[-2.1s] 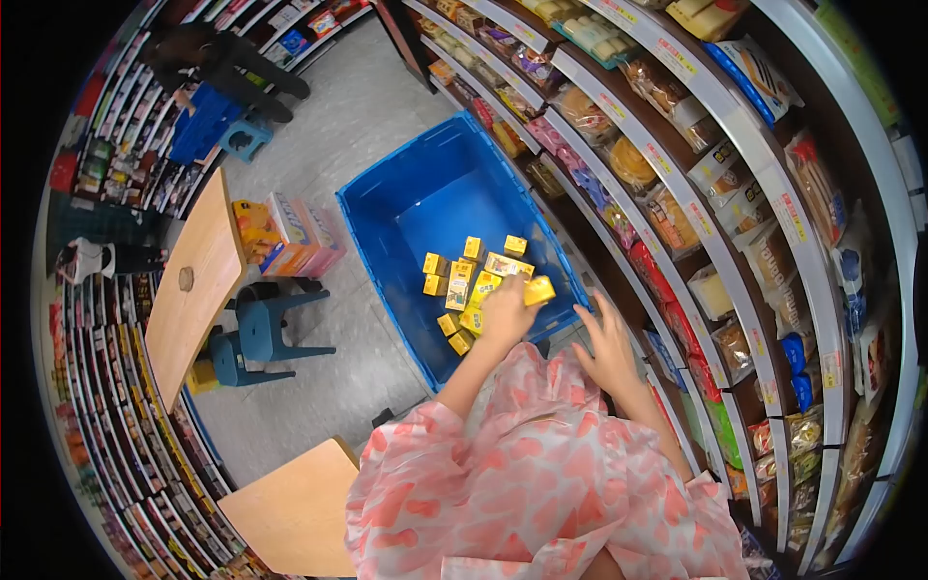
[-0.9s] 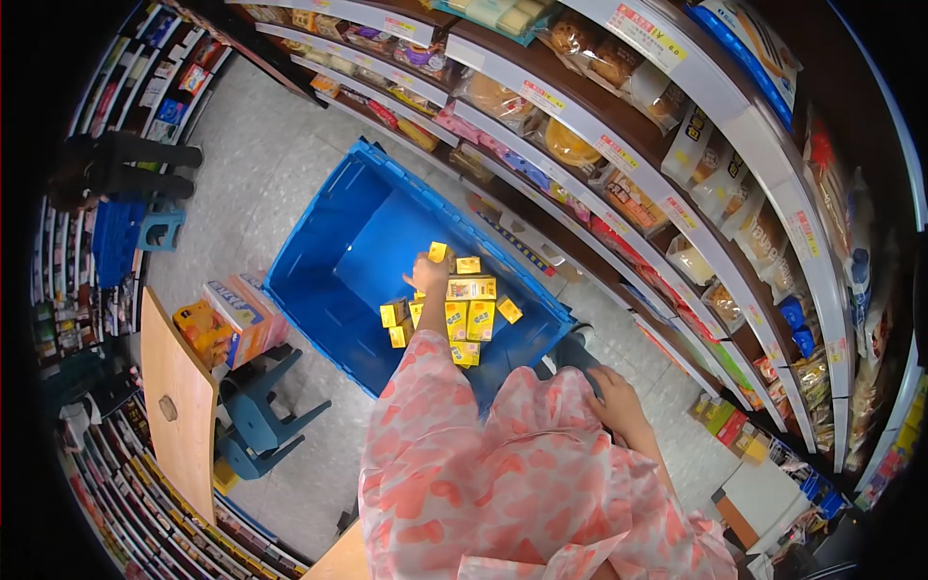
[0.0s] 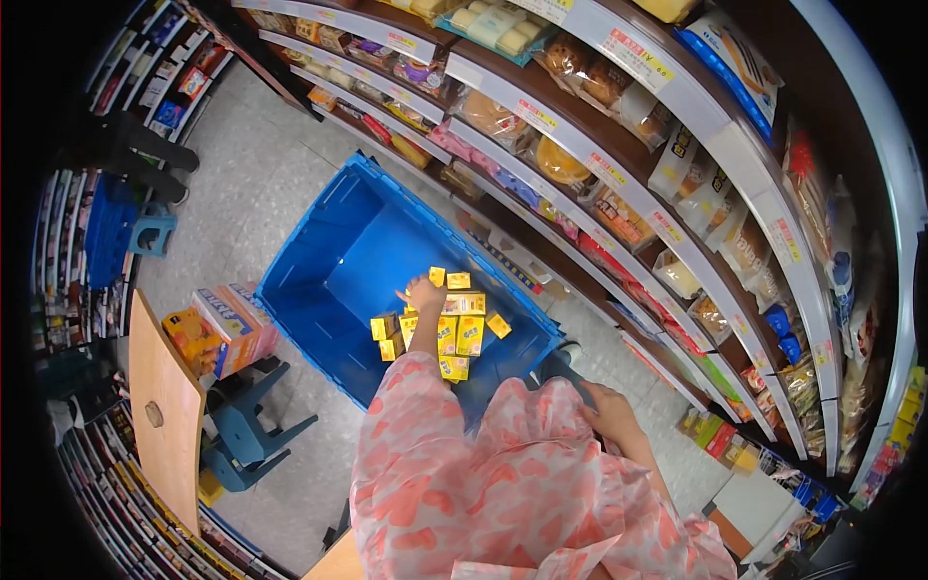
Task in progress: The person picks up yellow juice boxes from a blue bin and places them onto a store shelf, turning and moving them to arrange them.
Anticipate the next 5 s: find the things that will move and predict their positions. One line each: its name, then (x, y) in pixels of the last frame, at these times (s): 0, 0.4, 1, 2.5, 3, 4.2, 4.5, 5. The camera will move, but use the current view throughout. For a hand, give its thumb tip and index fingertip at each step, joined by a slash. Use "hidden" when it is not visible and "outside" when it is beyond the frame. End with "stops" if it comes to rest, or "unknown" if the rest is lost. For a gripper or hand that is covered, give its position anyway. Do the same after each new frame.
small yellow drink carton: hidden hidden hidden hidden hidden hidden (832, 467) (736, 407)
left hand: (442, 287)/(425, 277) (516, 319)/(517, 303) (691, 374)/(701, 364) unknown
right hand: (581, 406)/(583, 383) (580, 410)/(579, 383) (670, 398)/(670, 381) unknown

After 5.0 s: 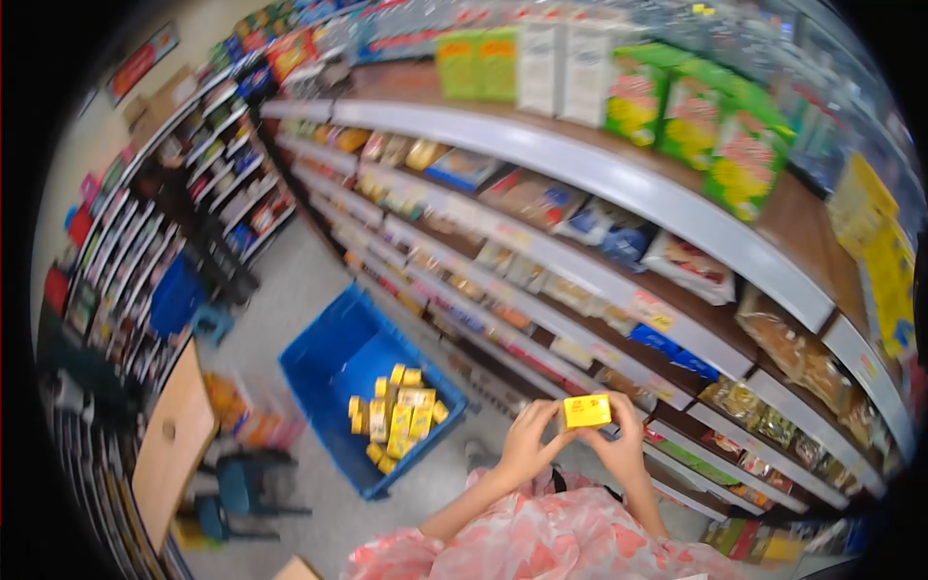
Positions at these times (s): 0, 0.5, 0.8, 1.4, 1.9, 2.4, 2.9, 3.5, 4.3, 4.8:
small yellow drink carton: (587, 412) (477, 404) (415, 391) (376, 375) (338, 370) (353, 374) (366, 381) (361, 376) (352, 362) hidden
left hand: (575, 435)/(562, 406) (489, 427)/(479, 388) (435, 408)/(428, 381) (395, 396)/(394, 379) (351, 374)/(340, 376) (366, 374)/(356, 383) (376, 386)/(367, 389) (372, 382)/(360, 378) (472, 310)/(474, 294) (809, 275)/(823, 281)
right hand: (577, 431)/(596, 396) (501, 420)/(508, 392) (449, 409)/(447, 382) (403, 395)/(400, 372) (426, 427)/(428, 412) (429, 426)/(432, 412) (430, 419)/(436, 408) (435, 422)/(438, 409) (505, 388)/(505, 376) (703, 426)/(704, 415)

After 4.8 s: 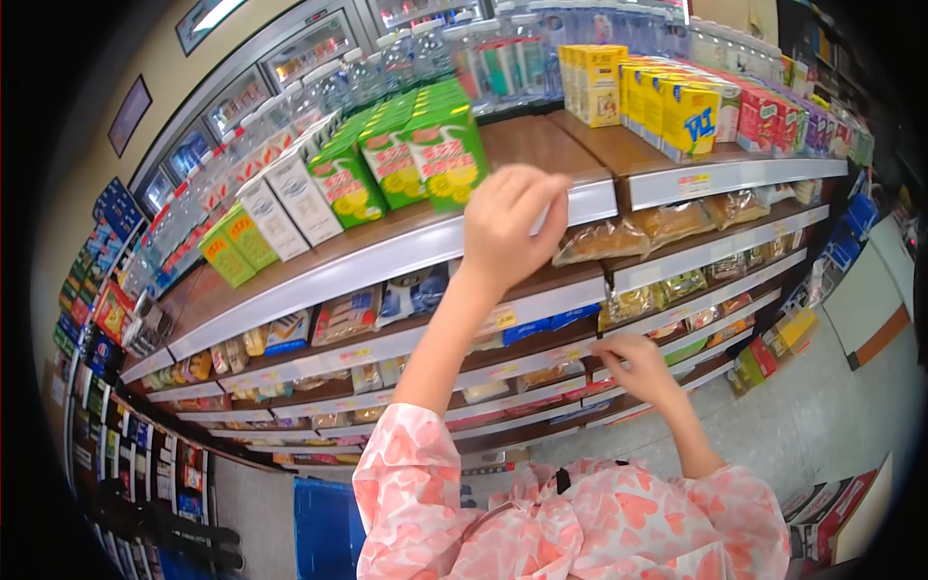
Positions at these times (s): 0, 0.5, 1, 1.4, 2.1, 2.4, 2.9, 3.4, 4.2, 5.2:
small yellow drink carton: (603, 86) (603, 86) (595, 94) (599, 98) (606, 93) (607, 95) (588, 114) (606, 130) (532, 424) (400, 513)
left hand: (552, 193)/(562, 187) (584, 159)/(587, 150) (575, 157)/(580, 146) (572, 159)/(580, 145) (572, 159)/(577, 146) (572, 157)/(570, 125) (579, 148)/(558, 104) (571, 150)/(568, 108) (536, 434)/(515, 412) (403, 525)/(377, 513)
right hand: (604, 354)/(596, 347) (617, 107)/(600, 83) (592, 88)/(568, 36) (601, 85)/(582, 46) (627, 87)/(609, 52) (619, 88)/(607, 60) (598, 124)/(585, 82) (623, 142)/(606, 108) (557, 427)/(545, 391) (416, 518)/(404, 496)

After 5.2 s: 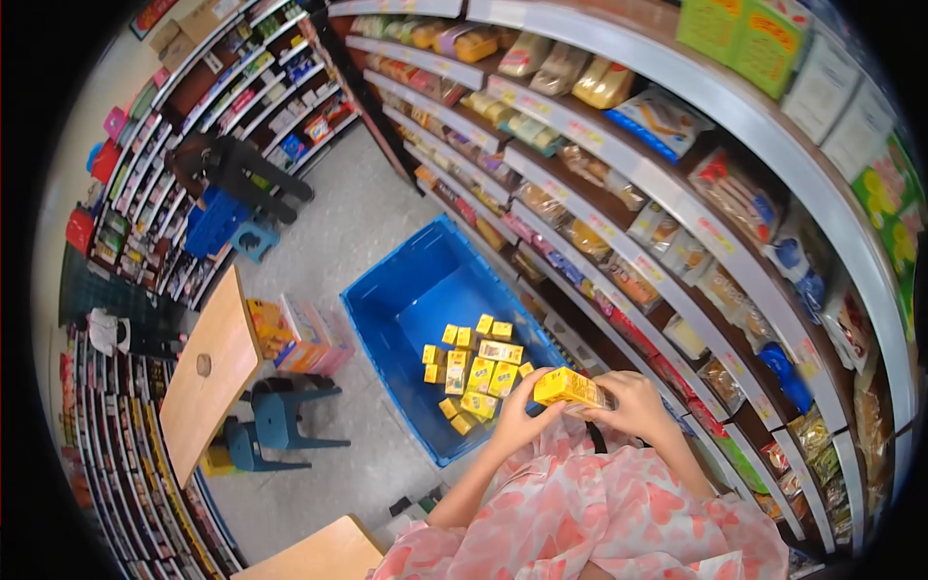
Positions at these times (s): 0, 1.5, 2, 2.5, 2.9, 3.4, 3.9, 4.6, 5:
small yellow drink carton: (570, 390) (424, 329) (438, 336) stops
left hand: (564, 405)/(549, 367) (428, 330)/(419, 330) (442, 341)/(432, 341) (445, 342)/(433, 339) (454, 359)/(447, 355) (516, 403)/(516, 395) (554, 379)/(557, 370) (514, 415)/(515, 404) (496, 397)/(488, 390)
right hand: (585, 415)/(597, 384) (519, 376)/(515, 366) (528, 379)/(524, 368) (533, 376)/(529, 365) (516, 381)/(513, 371) (534, 404)/(528, 390) (642, 441)/(643, 424) (574, 442)/(569, 428) (535, 423)/(532, 410)

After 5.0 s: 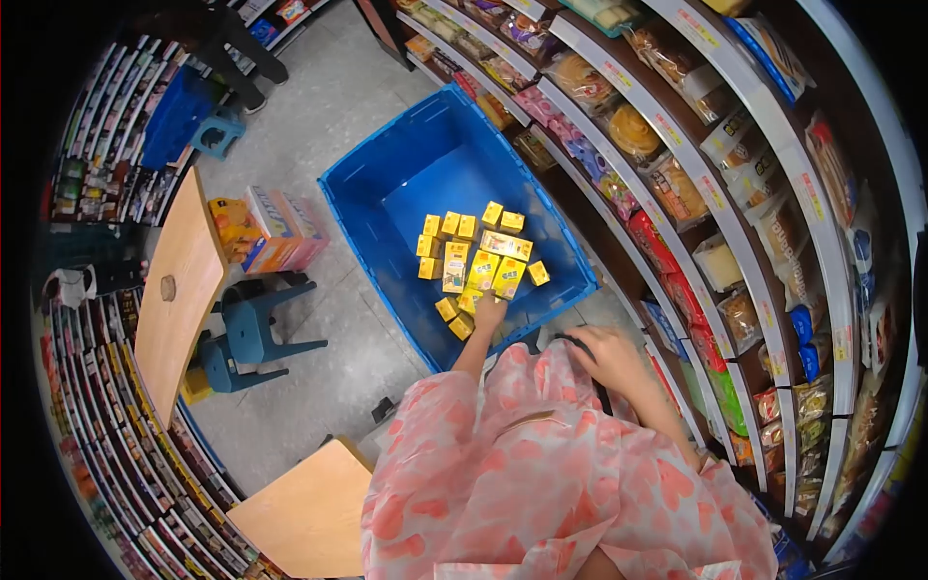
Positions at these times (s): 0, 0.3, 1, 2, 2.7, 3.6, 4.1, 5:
yellow chrysanthemum tea carton: (508, 277) (508, 277) (511, 274) (624, 276) hidden hidden hidden hidden
left hand: (502, 300)/(493, 290) (515, 288)/(498, 271) (519, 279)/(501, 257) (622, 305)/(580, 243) unknown
right hand: (576, 350)/(571, 332) (590, 356)/(591, 339) (595, 361)/(596, 349) (671, 340)/(707, 292) unknown

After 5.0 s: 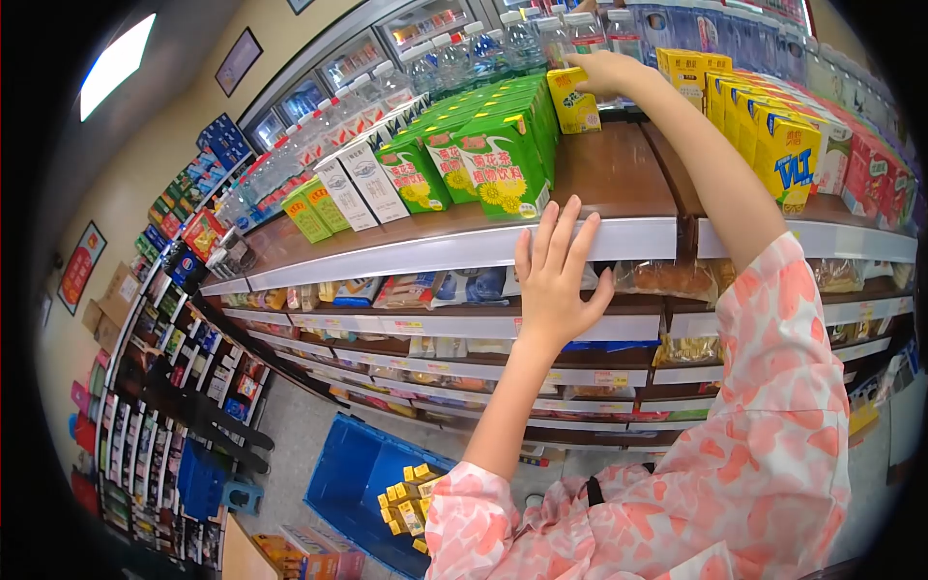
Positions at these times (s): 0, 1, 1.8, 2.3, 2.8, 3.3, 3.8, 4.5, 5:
yellow chrysanthemum tea carton: (574, 100) (369, 184) hidden hidden hidden hidden hidden hidden hidden
yellow chrysanthemum tea carton: (441, 531) (441, 531) (441, 531) (441, 531) (445, 531) (446, 530) (410, 517) (369, 474) (434, 455)
left hand: (600, 274)/(592, 218) (452, 444)/(439, 422) (394, 528)/(389, 522) (450, 523)/(452, 532) (457, 522)/(459, 540) (455, 528)/(460, 534) (415, 517)/(429, 518) (384, 484)/(381, 475) (441, 463)/(421, 440)
right hand: (576, 84)/(564, 58) (463, 488)/(388, 476) (327, 462)/(321, 454) (420, 520)/(416, 514) (433, 509)/(431, 503) (428, 510)/(427, 505) (408, 498)/(408, 489) (389, 484)/(390, 464) (458, 452)/(451, 411)

